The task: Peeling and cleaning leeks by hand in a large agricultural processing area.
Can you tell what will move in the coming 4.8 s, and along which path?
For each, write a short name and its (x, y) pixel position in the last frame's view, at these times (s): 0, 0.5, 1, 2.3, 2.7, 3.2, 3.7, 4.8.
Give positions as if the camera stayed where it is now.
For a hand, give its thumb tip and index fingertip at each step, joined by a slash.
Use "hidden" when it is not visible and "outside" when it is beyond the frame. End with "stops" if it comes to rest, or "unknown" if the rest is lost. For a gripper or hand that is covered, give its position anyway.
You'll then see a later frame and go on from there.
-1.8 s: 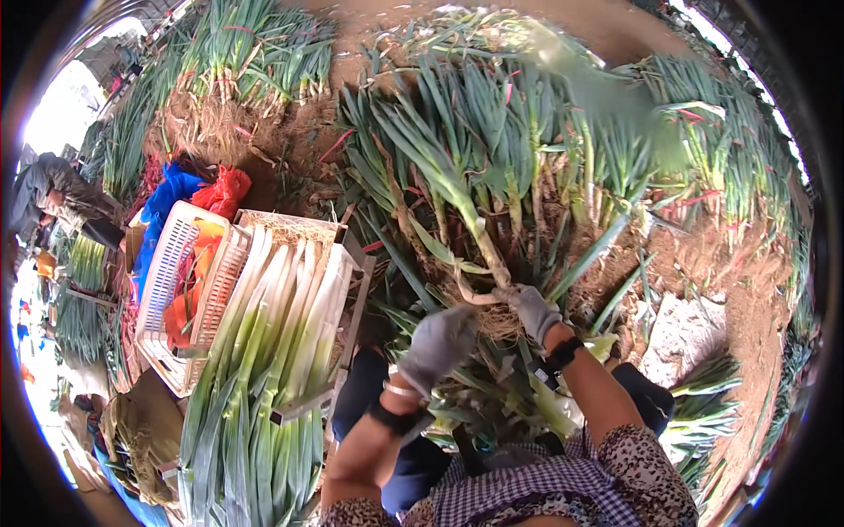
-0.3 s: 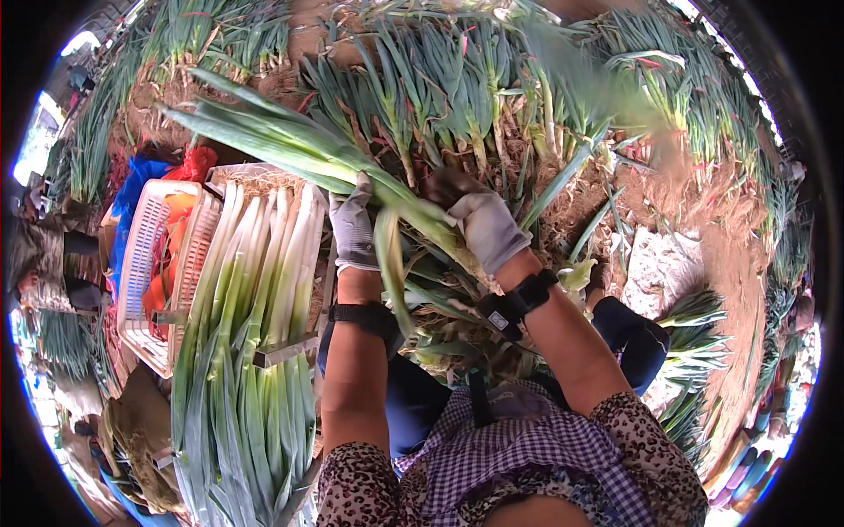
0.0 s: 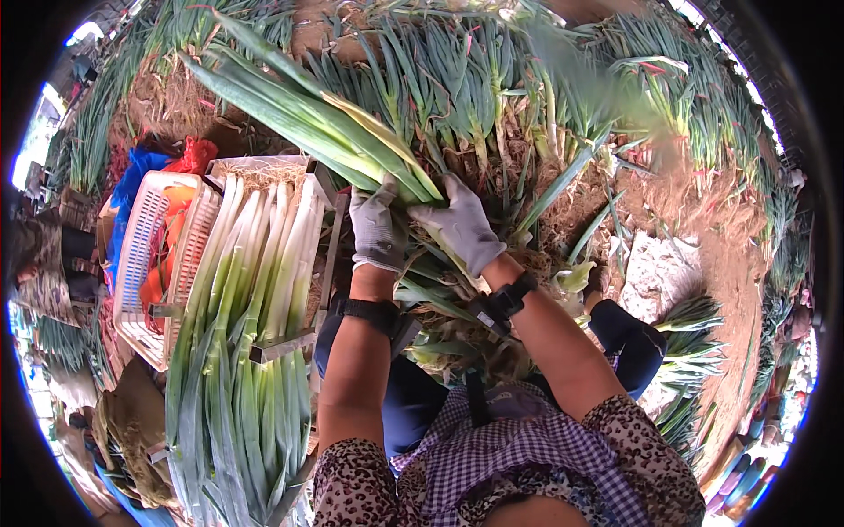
large leek with a long white stalk: (385, 178) (398, 183) (410, 182) (397, 162) (399, 164) (371, 190) (358, 194) (363, 184)
left hand: (388, 173)/(374, 154) (404, 175)/(397, 161) (428, 176)/(425, 170) (375, 155)/(393, 148) (385, 162)/(393, 158) (359, 174)/(355, 172) (339, 182)/(355, 178) (338, 174)/(371, 172)
right hand: (407, 206)/(426, 181) (513, 306)/(518, 281) (474, 284)/(470, 265) (494, 294)/(498, 262) (422, 222)/(419, 191) (427, 244)/(427, 223) (447, 281)/(459, 249) (439, 259)/(430, 263)

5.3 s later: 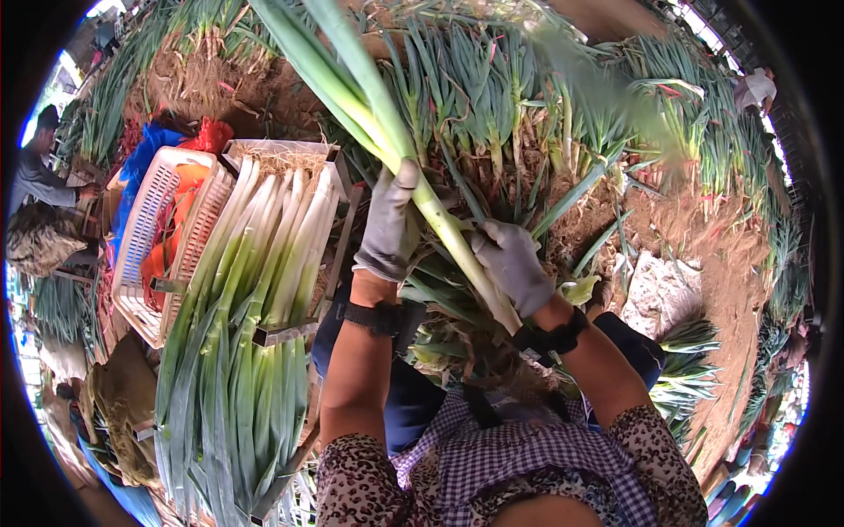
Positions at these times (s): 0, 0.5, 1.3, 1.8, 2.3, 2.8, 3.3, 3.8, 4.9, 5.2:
large leek with a long white stalk: (409, 171) (411, 195) (434, 197) (408, 185) (427, 186) (442, 174) (424, 183) (400, 176) (416, 182) (435, 191)
left hand: (407, 158)/(413, 147) (414, 182)/(419, 149) (435, 181)/(445, 144) (441, 187)/(450, 141) (469, 189)/(458, 164) (474, 199)/(473, 191) (458, 176)/(441, 163) (424, 163)/(413, 158) (434, 183)/(439, 190) (463, 196)/(463, 203)
right hand: (466, 240)/(467, 239) (450, 226)/(454, 226) (470, 234)/(463, 241) (464, 233)/(454, 228) (463, 241)/(474, 222) (477, 232)/(486, 222) (511, 312)/(511, 300) (482, 319)/(479, 286) (494, 259)/(476, 269) (535, 310)/(528, 309)

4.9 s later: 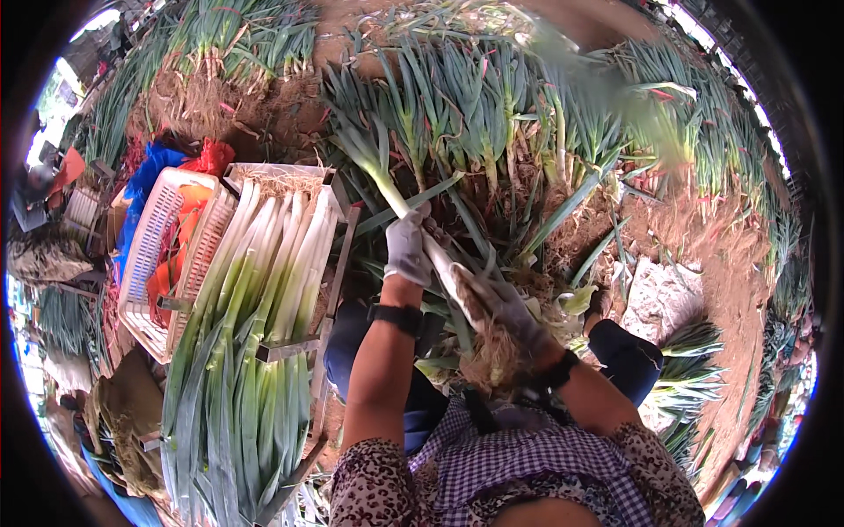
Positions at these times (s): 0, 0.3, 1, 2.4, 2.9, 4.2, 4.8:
large leek with a long white stalk: (400, 207) (422, 212) (402, 200) (386, 209) (533, 267) (223, 316) (273, 227)
broad-bladed knife: hidden hidden (631, 349) (534, 322) (524, 322) hidden hidden
left hand: (418, 206)/(424, 212) (449, 215)/(449, 222) (420, 200)/(418, 206) (420, 200)/(418, 205) (573, 290)/(570, 254) (254, 340)/(231, 310) (405, 215)/(397, 207)
right hand: (477, 277)/(461, 287) (520, 324)/(514, 323) (623, 376)/(622, 370) (574, 385)/(570, 360) (529, 299)/(532, 268) (468, 290)/(462, 288) (420, 218)/(423, 196)

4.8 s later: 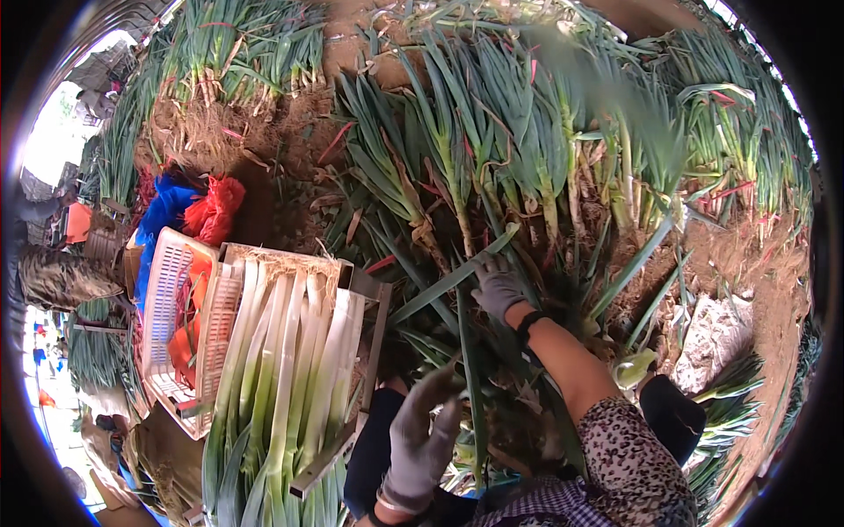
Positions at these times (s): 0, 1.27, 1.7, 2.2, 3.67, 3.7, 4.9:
thick leek with broad fanned leaves: (454, 184) (461, 188) (509, 285) (526, 392) (518, 410) (524, 410) (530, 383)
left hand: (454, 402)/(443, 370) (435, 376)/(431, 340) (502, 396)/(495, 368) (506, 361)/(513, 342) (526, 443)/(537, 403) (533, 445)/(544, 402) (518, 412)/(531, 384)
right hand: (469, 290)/(472, 260) (458, 258)/(470, 248) (530, 366)/(530, 368) (596, 509)/(604, 473) (528, 493)/(519, 461) (529, 495)/(520, 463) (538, 424)/(558, 377)

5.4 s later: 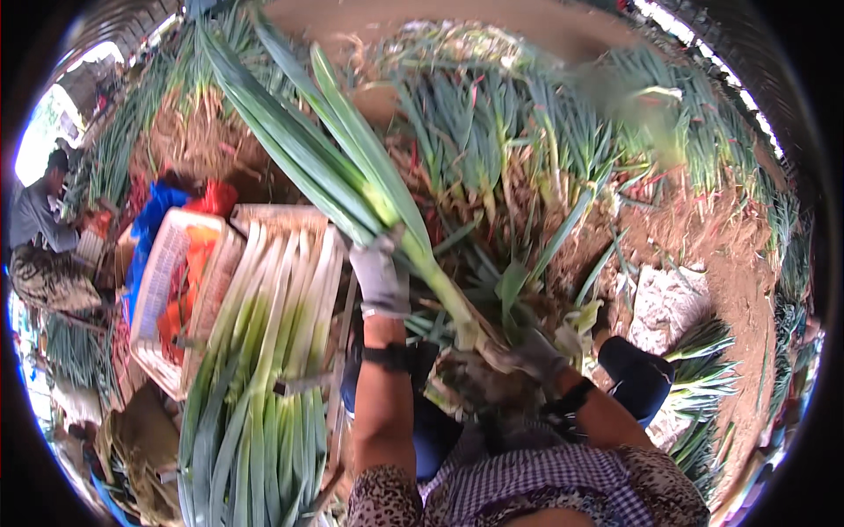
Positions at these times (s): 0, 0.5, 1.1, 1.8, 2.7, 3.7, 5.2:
thick leek with broad fanned leaves: (402, 237) (414, 239) (425, 232) (411, 240) (422, 254) (394, 246) (404, 237)
left hand: (385, 223)/(382, 209) (390, 223)/(394, 211) (428, 236)/(425, 221) (402, 230)/(403, 218) (426, 238)/(432, 221) (382, 223)/(381, 213) (406, 227)/(402, 220)
right hand: (492, 358)/(493, 346) (451, 283)/(462, 237) (436, 274)/(445, 245) (462, 303)/(464, 278) (443, 293)/(441, 271) (514, 350)/(519, 340) (481, 324)/(482, 312)

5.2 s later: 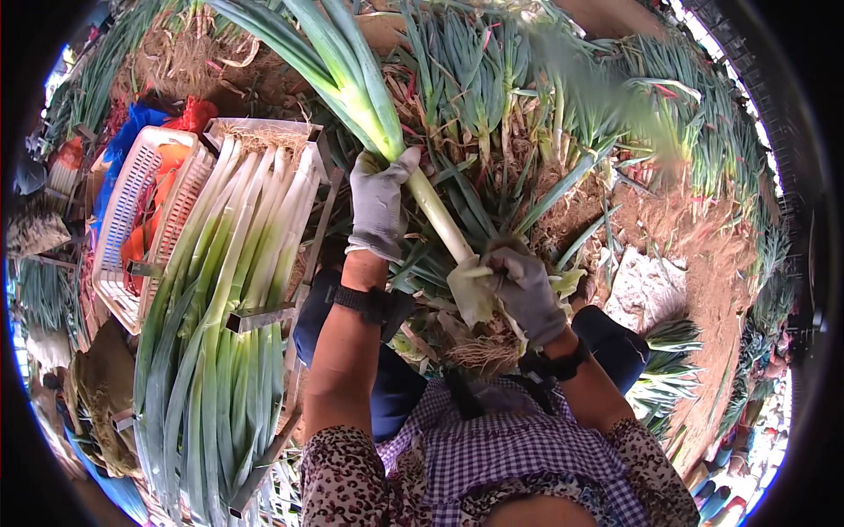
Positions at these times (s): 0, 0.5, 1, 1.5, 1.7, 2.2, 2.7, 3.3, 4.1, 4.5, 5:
thick leek with broad fanned leaves: (398, 158) (384, 166) (420, 162) (419, 190) (431, 196) (437, 217) (424, 169) (401, 203) (453, 159) (440, 164) (424, 183)
left hand: (402, 148)/(397, 139) (386, 145)/(372, 141) (431, 145)/(410, 137) (442, 195)/(439, 195) (448, 202)/(444, 203) (443, 222)/(440, 222) (443, 167)/(437, 168) (426, 200)/(422, 203) (470, 178)/(468, 157) (431, 161)/(430, 150) (415, 173)/(416, 164)
right hand: (472, 273)/(476, 259) (498, 289)/(497, 277) (478, 303)/(493, 278) (467, 274)/(482, 285) (492, 293)/(504, 302) (541, 338)/(543, 343) (547, 284)/(563, 242) (620, 327)/(612, 305) (499, 260)/(512, 223) (437, 188)/(447, 168) (430, 205)/(435, 185)

